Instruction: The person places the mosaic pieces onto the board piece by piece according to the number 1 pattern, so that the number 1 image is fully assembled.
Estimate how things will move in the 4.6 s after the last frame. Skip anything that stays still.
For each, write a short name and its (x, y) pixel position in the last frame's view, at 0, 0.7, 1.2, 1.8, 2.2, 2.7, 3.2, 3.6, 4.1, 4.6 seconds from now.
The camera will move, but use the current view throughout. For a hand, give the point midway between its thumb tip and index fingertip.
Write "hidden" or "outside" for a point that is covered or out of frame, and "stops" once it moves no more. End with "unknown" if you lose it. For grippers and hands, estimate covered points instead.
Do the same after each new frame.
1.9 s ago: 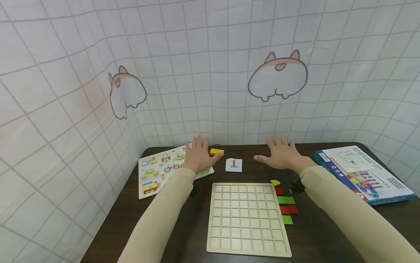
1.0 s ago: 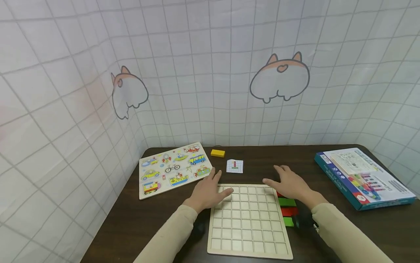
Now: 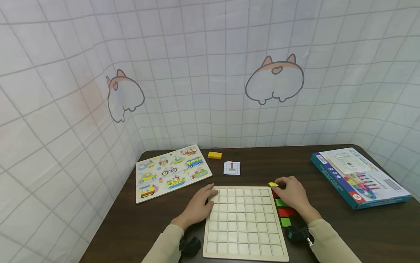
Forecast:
small yellow mosaic piece: (273, 184) (276, 183) (276, 182) (273, 181) (263, 182) (245, 191) (239, 195) (233, 199) stops
right hand: (271, 183) (272, 181) (274, 182) (272, 179) (261, 181) (242, 191) (237, 193) (231, 196) stops

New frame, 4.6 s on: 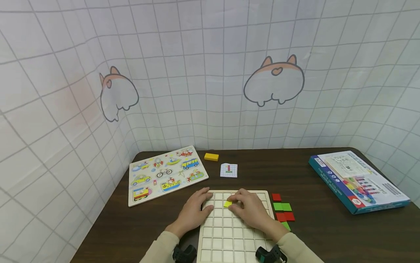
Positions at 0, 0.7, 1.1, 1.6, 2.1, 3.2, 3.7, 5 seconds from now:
right hand: (226, 201) (228, 200) (227, 200) (228, 200) (238, 194) (276, 188) (274, 194) (271, 193)

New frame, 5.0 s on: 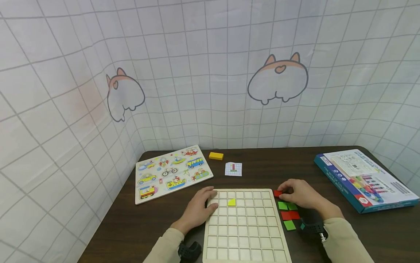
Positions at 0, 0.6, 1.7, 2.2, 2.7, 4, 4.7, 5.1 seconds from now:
red square mosaic piece: (278, 194) (276, 190) (258, 192) (249, 196) (243, 200) (241, 202) stops
right hand: (275, 191) (273, 188) (254, 191) (246, 194) (241, 198) stops

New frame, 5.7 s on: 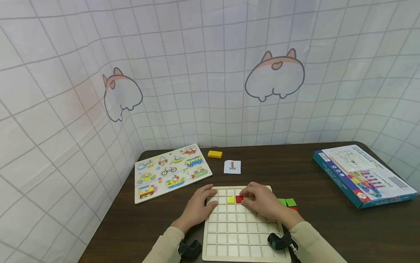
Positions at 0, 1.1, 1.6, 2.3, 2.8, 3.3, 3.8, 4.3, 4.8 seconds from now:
red square mosaic piece: (295, 209) (295, 209) (295, 209) (295, 209) (293, 211) (293, 210) (293, 202) (283, 196) (277, 200)
right hand: (239, 196) (267, 186) (279, 189) (289, 198) (289, 207) (288, 207) (289, 200) (281, 194) (273, 198)

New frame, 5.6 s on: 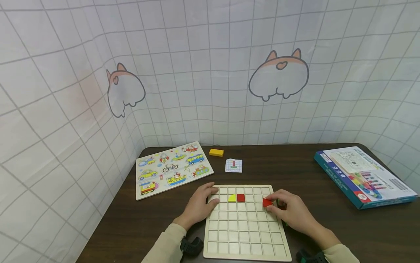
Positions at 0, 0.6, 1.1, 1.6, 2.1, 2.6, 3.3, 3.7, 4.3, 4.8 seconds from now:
red square mosaic piece: (268, 202) (260, 204) (252, 201) (243, 204) stops
right hand: (263, 200) (256, 202) (248, 201) (240, 201) stops

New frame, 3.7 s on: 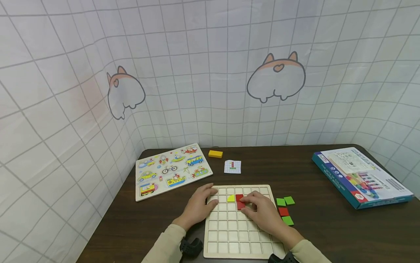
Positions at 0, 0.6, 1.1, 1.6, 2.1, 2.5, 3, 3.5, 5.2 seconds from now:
right hand: (238, 203) (238, 203) (239, 203) (239, 202) (239, 203) (239, 203) (245, 202) (259, 197) (280, 208)

